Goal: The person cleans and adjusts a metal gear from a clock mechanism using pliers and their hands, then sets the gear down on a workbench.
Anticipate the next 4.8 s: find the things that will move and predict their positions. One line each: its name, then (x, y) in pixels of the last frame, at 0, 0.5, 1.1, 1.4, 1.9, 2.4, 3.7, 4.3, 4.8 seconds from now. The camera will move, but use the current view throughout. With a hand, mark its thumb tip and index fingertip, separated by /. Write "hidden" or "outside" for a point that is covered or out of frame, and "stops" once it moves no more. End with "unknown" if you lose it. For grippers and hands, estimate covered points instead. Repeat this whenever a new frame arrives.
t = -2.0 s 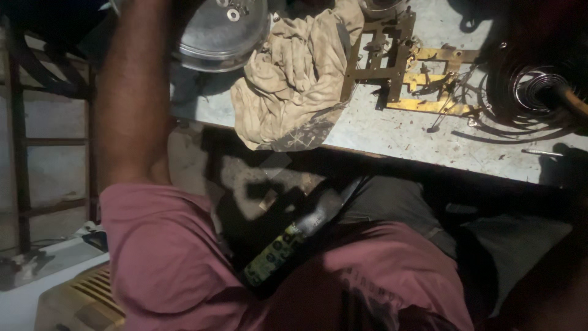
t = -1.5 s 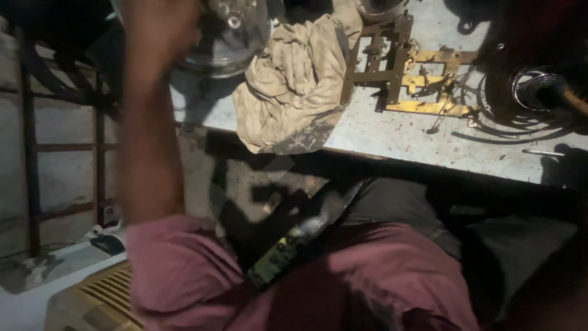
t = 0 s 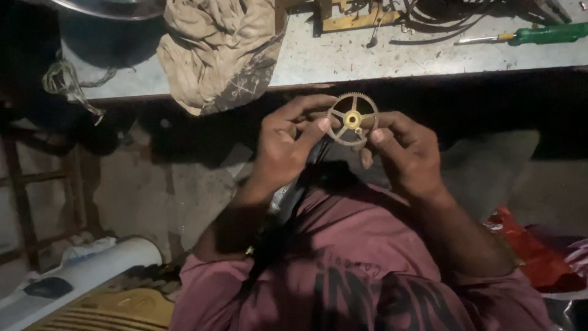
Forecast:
brass spoked clock gear: (353, 120) (362, 133) (373, 134) (385, 127) (407, 105) (410, 109) (410, 121) (402, 120) (405, 142)
left hand: (328, 123)/(332, 101) (340, 131)/(345, 115) (358, 128)/(369, 134) (374, 122)/(380, 129) (398, 98)/(401, 82) (405, 100)/(404, 80) (408, 124)/(400, 121) (407, 135)/(416, 98) (406, 146)/(423, 125)
right hand: (373, 130)/(361, 122) (384, 124)/(371, 122) (396, 123)/(386, 125) (408, 121)/(396, 120) (438, 117)/(436, 101) (440, 116)/(438, 104) (443, 124)/(433, 128) (423, 147)/(433, 142) outside

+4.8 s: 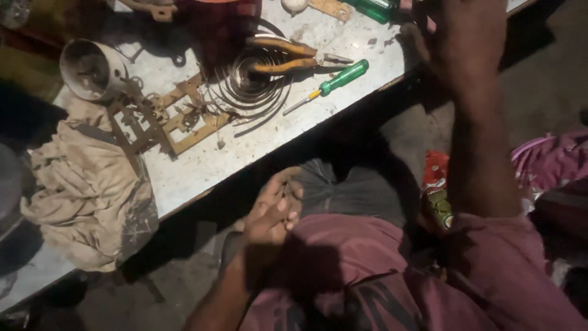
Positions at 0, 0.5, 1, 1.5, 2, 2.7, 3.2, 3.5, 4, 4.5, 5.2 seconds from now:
brass spoked clock gear: (286, 195) (271, 169) (274, 168) (279, 172) (289, 185) (312, 189) (351, 174) (347, 191) (331, 200) (353, 182) (348, 205)
pliers with pink and red handles: (424, 13) (429, 90) (318, 200) (321, 204) (325, 218) (348, 206) (368, 193) (363, 202) (362, 208) (381, 190) (363, 193)
left hand: (283, 202)/(295, 169) (250, 172)/(282, 137) (250, 161)/(289, 134) (262, 166)/(298, 141) (274, 186)/(308, 153) (315, 228)/(318, 159) (313, 249)/(313, 214) (328, 247)/(323, 154) (328, 181)/(340, 167) (321, 220)/(314, 175) (363, 216)/(346, 165)
right hand: (427, 25)/outside (443, 96)/(446, 79) (326, 218)/(315, 218) (332, 222)/(322, 223) (340, 236)/(313, 227) (348, 221)/(332, 195) (366, 186)/(354, 158) (355, 201)/(340, 178) (361, 206)/(341, 182) (368, 192)/(360, 158) (351, 197)/(344, 164)

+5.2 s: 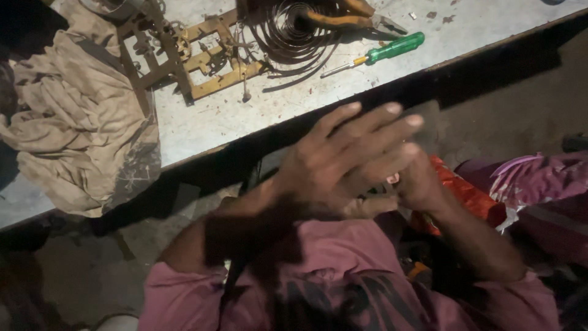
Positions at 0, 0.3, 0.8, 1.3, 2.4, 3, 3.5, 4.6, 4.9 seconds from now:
brass spoked clock gear: (375, 188) (357, 168) (323, 132) hidden (343, 168) (373, 163) hidden (342, 121) (333, 123)
pliers with pink and red handles: (392, 178) (400, 172) (364, 178) (366, 177) (372, 199) (399, 182) (390, 179) (354, 183) (352, 181)
left hand: (404, 204)/(400, 143) (338, 110)/(342, 112) (321, 90)/(344, 106) (341, 109)/(354, 121) (348, 164)/(379, 134) (352, 206)/(355, 154) (384, 177)/(413, 149) (320, 106)/(356, 105) (317, 120)/(350, 105)
right hand: (371, 179)/(373, 143) (396, 165)/(391, 138) (358, 195)/(353, 165) (359, 196)/(352, 164) (359, 218)/(345, 187) (387, 191)/(379, 159) (384, 185)/(372, 168) (353, 201)/(334, 197) (350, 201)/(336, 201)

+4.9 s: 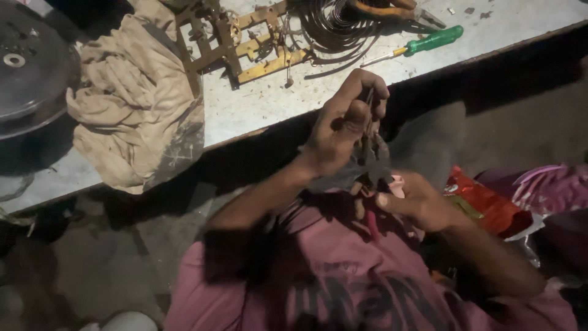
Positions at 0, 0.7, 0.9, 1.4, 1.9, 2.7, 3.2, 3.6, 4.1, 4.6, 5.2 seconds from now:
brass spoked clock gear: (369, 115) (361, 110) (370, 113) (378, 134) (384, 138) (383, 143) (376, 143) (371, 143) (367, 140) (360, 139) (373, 144)
pliers with pink and red handles: (379, 178) (372, 166) (378, 168) (384, 173) (388, 178) (391, 179) (392, 174) (388, 173) (387, 175) (419, 177) (396, 179)
left hand: (356, 110)/(385, 99) (360, 125)/(365, 79) (370, 124)/(370, 85) (381, 144)/(393, 111) (386, 149)/(396, 113) (391, 153)/(387, 120) (381, 153)/(371, 129) (374, 151)/(363, 130) (374, 150)/(366, 130) (358, 143)/(359, 130) (369, 147)/(376, 134)
right hand: (377, 198)/(361, 198) (362, 188)/(352, 171) (365, 185)/(357, 172) (371, 185)/(363, 167) (372, 188)/(367, 170) (379, 196)/(375, 158) (378, 191)/(376, 161) (374, 190)/(372, 158) (373, 193)/(368, 166) (398, 205)/(393, 205) (418, 204)/(397, 150)

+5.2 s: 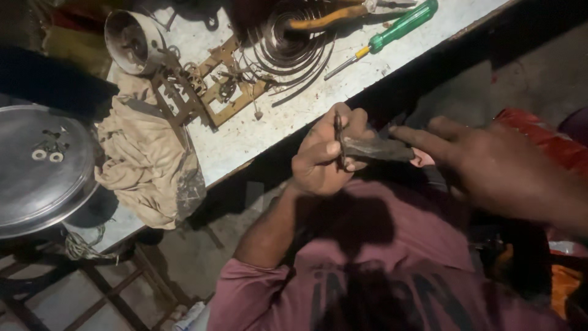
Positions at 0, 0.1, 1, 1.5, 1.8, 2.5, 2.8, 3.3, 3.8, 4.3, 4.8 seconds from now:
brass spoked clock gear: (339, 141) (341, 142) (337, 144) (334, 155) (340, 156) (353, 164) (351, 153) (357, 135) (364, 130) (360, 124) (356, 121)
pliers with pink and red handles: (406, 154) (408, 155) (420, 150) (407, 158) (411, 164) (419, 176) (418, 163) (426, 139) (425, 141) (422, 128) (421, 138)
left hand: (332, 147)/(341, 128) (333, 148)/(342, 129) (337, 154)/(338, 129) (327, 156)/(338, 137) (331, 157)/(345, 136) (346, 172)/(361, 146) (347, 162)/(354, 140) (354, 152)/(360, 111) (384, 164)/(372, 133) (375, 150)/(360, 122) (341, 125)/(355, 113)
right hand: (440, 174)/(397, 124) (448, 181)/(397, 127) (438, 167)/(427, 140) (419, 182)/(420, 148) (422, 187)/(438, 175) (435, 207)/(420, 197) (428, 185)/(419, 170) (444, 150)/(411, 112) (425, 147)/(413, 117) (432, 137)/(419, 97) (412, 153)/(401, 123)

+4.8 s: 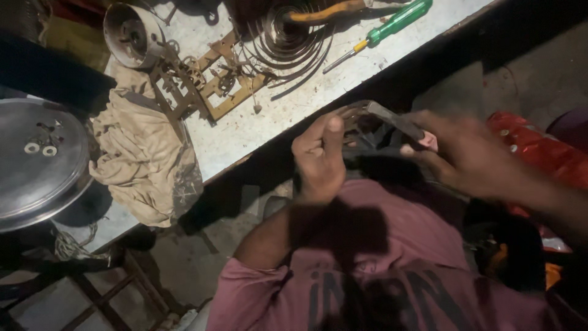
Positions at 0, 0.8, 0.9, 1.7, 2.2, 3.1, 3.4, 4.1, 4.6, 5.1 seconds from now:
brass spoked clock gear: (354, 118) (353, 120) (354, 121) (363, 127) (362, 130) (366, 139) (360, 131) (359, 119) (362, 131) (361, 139)
pliers with pink and red handles: (417, 136) (401, 153) (402, 153) (413, 164) (442, 132) (424, 114) (429, 110) (435, 162) (392, 180) (394, 186)
left hand: (339, 121)/(352, 110) (356, 131)/(355, 109) (355, 131)/(354, 109) (356, 134)/(364, 118) (358, 135)/(360, 119) (367, 140)/(370, 132) (361, 132)/(366, 123) (355, 127)/(351, 115) (354, 134)/(357, 117) (361, 138)/(361, 126)
right hand: (408, 151)/(397, 122) (392, 171)/(384, 154) (393, 172)/(384, 152) (408, 185)/(407, 186) (407, 154)/(411, 137) (388, 134)/(394, 113) (394, 135)/(396, 105) (421, 188)/(414, 181) (398, 218)/(379, 200) (408, 227)/(400, 229)

